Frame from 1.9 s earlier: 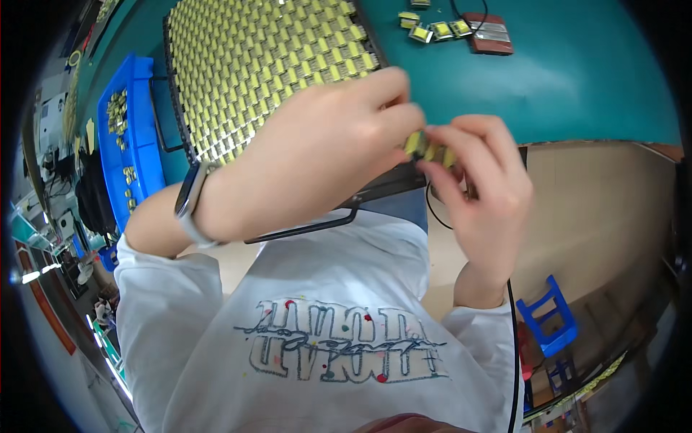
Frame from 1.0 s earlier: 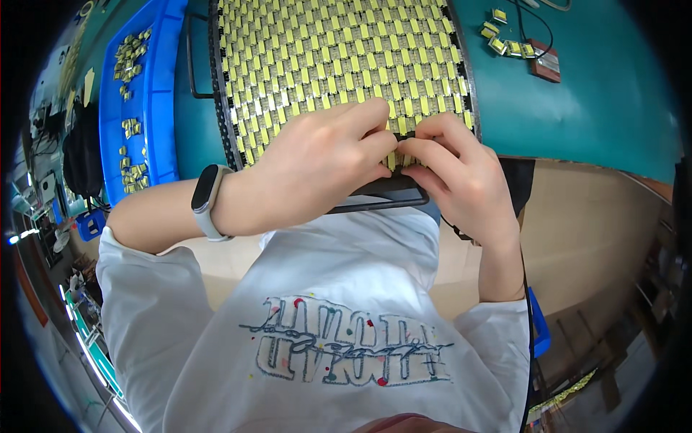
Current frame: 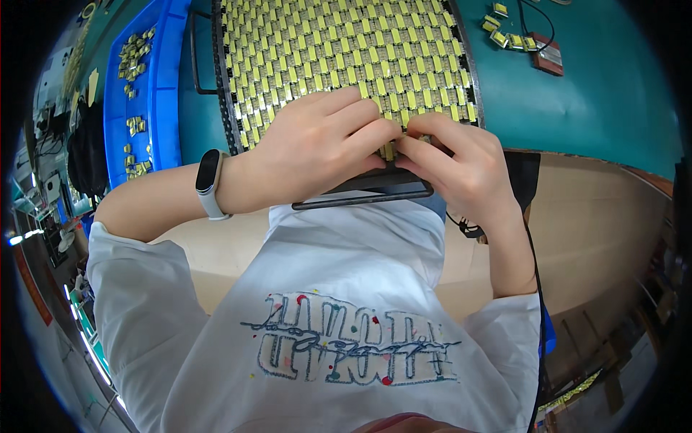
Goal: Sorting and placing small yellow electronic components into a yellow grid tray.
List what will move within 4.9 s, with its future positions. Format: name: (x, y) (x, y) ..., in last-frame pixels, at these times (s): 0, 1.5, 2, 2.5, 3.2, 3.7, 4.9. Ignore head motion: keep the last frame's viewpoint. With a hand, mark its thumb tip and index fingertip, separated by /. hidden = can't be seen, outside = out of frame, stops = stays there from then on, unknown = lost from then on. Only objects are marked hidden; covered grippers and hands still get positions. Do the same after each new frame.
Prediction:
small yellow electronic component: (500, 9) (500, 9) (500, 9) (500, 9) (501, 58) (514, 57) (514, 57)
small yellow electronic component: (491, 23) (491, 23) (491, 23) (491, 23) (500, 80) (511, 79) (511, 79)
small yellow electronic component: (500, 39) (500, 39) (500, 39) (500, 39) (516, 97) (531, 102) (531, 102)
small yellow electronic component: (516, 41) (516, 41) (516, 41) (524, 67) (532, 103) hidden (543, 112)
small yellow electronic component: (530, 43) (530, 43) (530, 43) (525, 52) (540, 82) (550, 105) hidden
left hand: (371, 162)/(383, 138) (397, 160)/(452, 93) (386, 155)/(437, 95) (458, 62)/(521, 13) (489, 95)/(519, 85) unknown
right hand: (409, 162)/(408, 144) (428, 150)/(431, 133) (420, 164)/(425, 139) (503, 63)/(513, 37) (521, 115)/(537, 92) (516, 114)/(531, 86) (523, 105)/(532, 80)

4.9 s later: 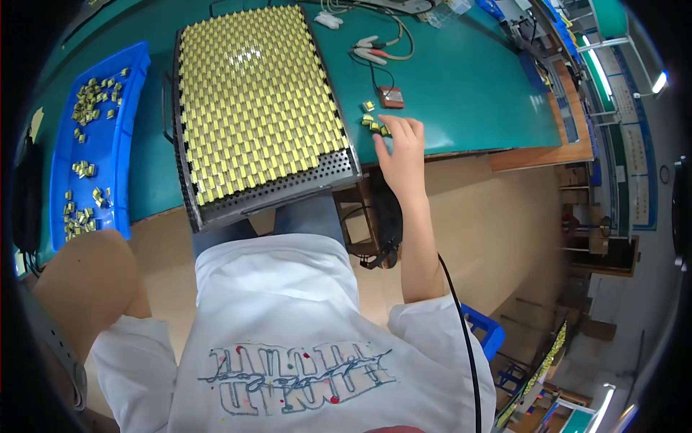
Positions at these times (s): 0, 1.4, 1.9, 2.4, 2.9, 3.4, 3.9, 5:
small yellow electronic component: hidden (340, 241) (341, 259) (335, 269) (325, 258) (351, 188) (325, 170) (322, 160)
left hand: (74, 222)/(71, 171) (320, 244)/(327, 213) (320, 272)/(326, 239) (314, 286)/(319, 255) (311, 274)/(313, 235) (324, 208)/(321, 169) (319, 223)/(320, 185) (308, 211)/(315, 184)
right hand: (378, 137)/(381, 119) (329, 244)/(339, 214) (320, 274)/(335, 247) (322, 277)/(330, 254) (319, 267)/(329, 246) (348, 205)/(355, 177) (332, 180)/(327, 167) (334, 179)/(337, 164)

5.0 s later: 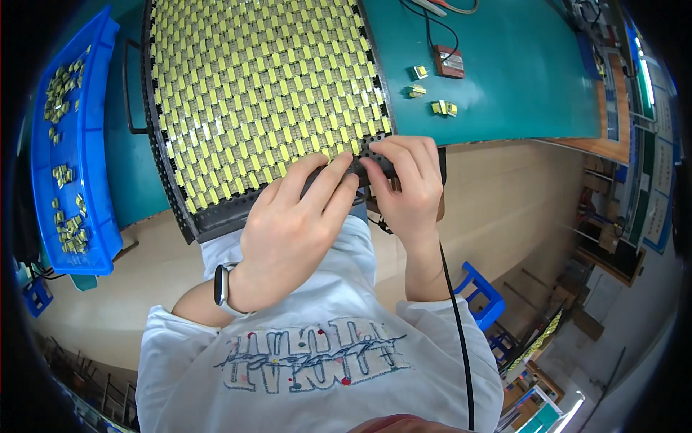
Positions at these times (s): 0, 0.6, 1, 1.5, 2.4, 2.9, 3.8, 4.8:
small yellow electronic component: (439, 107) (439, 107) (439, 107) (438, 106) (355, 242) (355, 250) (349, 253) (390, 222)
small yellow electronic component: (450, 109) (450, 109) (450, 109) (449, 114) (372, 244) (371, 250) (369, 253) (406, 230)
left hand: (331, 211)/(342, 176) (333, 212)/(346, 175) (332, 221)/(347, 179) (336, 220)/(353, 179) (352, 262)/(346, 224) (353, 268)/(346, 230) (345, 270)/(344, 231) (373, 225)/(380, 204)
right hand: (366, 161)/(372, 147) (359, 160)/(362, 143) (378, 155)/(378, 138) (437, 113)/(438, 92) (349, 244)/(366, 243) (348, 252)/(366, 252) (356, 251)/(367, 239) (380, 229)/(391, 199)

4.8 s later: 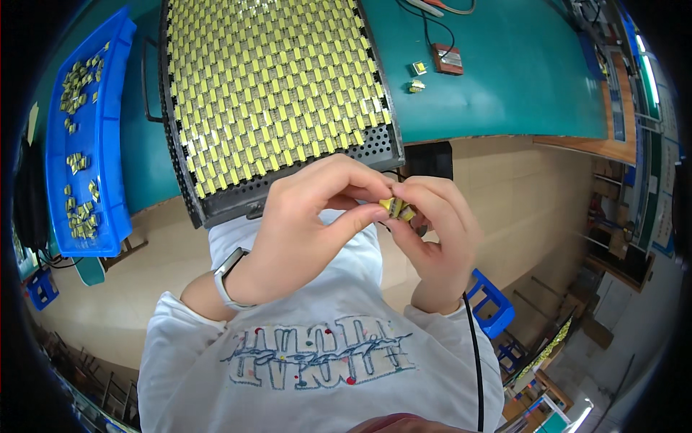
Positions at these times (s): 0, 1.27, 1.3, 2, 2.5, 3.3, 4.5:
small yellow electronic component: (405, 213) (379, 150) (379, 151) (401, 164) (375, 186) (381, 173) (379, 172)
left hand: (374, 210)/(381, 188) (351, 201)/(368, 164) (351, 201)/(369, 164) (362, 200)/(373, 161) (357, 185)/(361, 177) stops
right hand: (382, 216)/(391, 184) (371, 156)/(375, 141) (371, 155)/(375, 141) (388, 175)/(402, 153) (352, 202)/(378, 182) (372, 196)/(386, 179) (371, 189)/(386, 175)

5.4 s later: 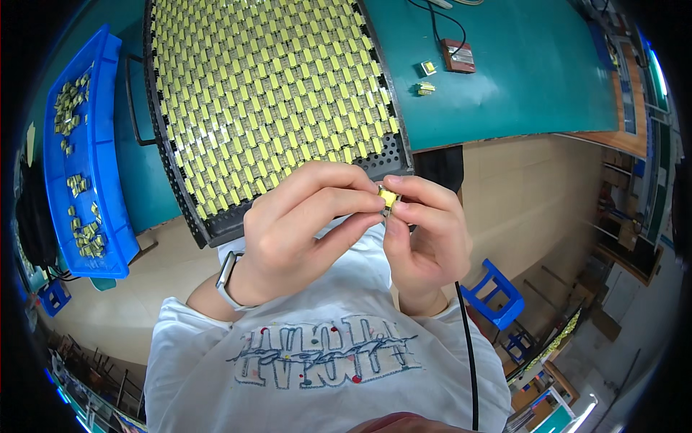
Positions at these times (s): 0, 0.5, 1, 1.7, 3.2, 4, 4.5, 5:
small yellow electronic component: (426, 89) (426, 89) (426, 89) (426, 89) (426, 89) (418, 153) (376, 203) (380, 205)
small yellow electronic component: (388, 198) (386, 197) (402, 189) (388, 143) hidden hidden hidden hidden
left hand: (366, 216)/(370, 200) (361, 212)/(368, 200) (376, 223)/(384, 200) (373, 227)/(382, 176) (380, 233)/(395, 174) (380, 214)/(391, 161) (367, 189)/(380, 181) (372, 196)/(381, 189)
right hand: (378, 210)/(394, 200) (375, 210)/(393, 198) (383, 200)/(400, 171) (392, 156)/(391, 148) (448, 118)/(452, 96) (406, 163)/(426, 142) (360, 220)/(384, 193) (365, 222)/(381, 201)

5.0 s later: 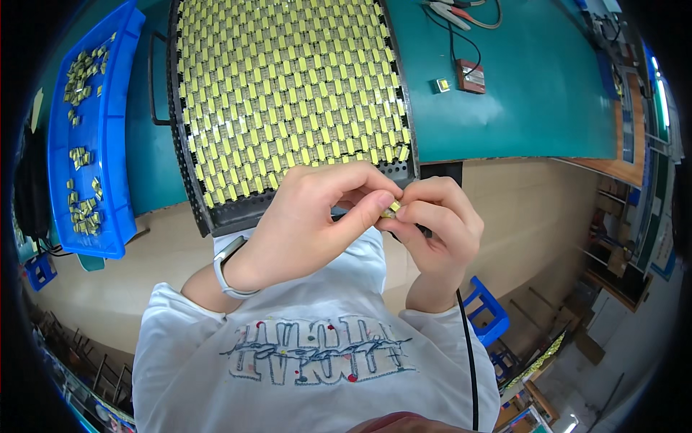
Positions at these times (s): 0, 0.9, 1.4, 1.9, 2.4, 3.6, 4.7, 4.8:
small yellow electronic component: (442, 86) (442, 86) (442, 86) (442, 86) (442, 86) (442, 86) (340, 243) (340, 251)
small yellow electronic component: (391, 208) (414, 171) (406, 160) (406, 160) hidden hidden hidden hidden
left hand: (382, 200)/(390, 195) (372, 210)/(407, 168) (373, 220)/(405, 171) (373, 217)/(401, 171) (384, 207)/(408, 174) outside (322, 265)/(326, 253) (322, 273)/(326, 262)
right hand: (371, 225)/(391, 206) (405, 176)/(421, 164) (399, 174)/(409, 155) (401, 171)/(406, 159) (407, 163)/(411, 151) (436, 90)/(457, 80) (322, 282)/(340, 273) (324, 291)/(341, 280)

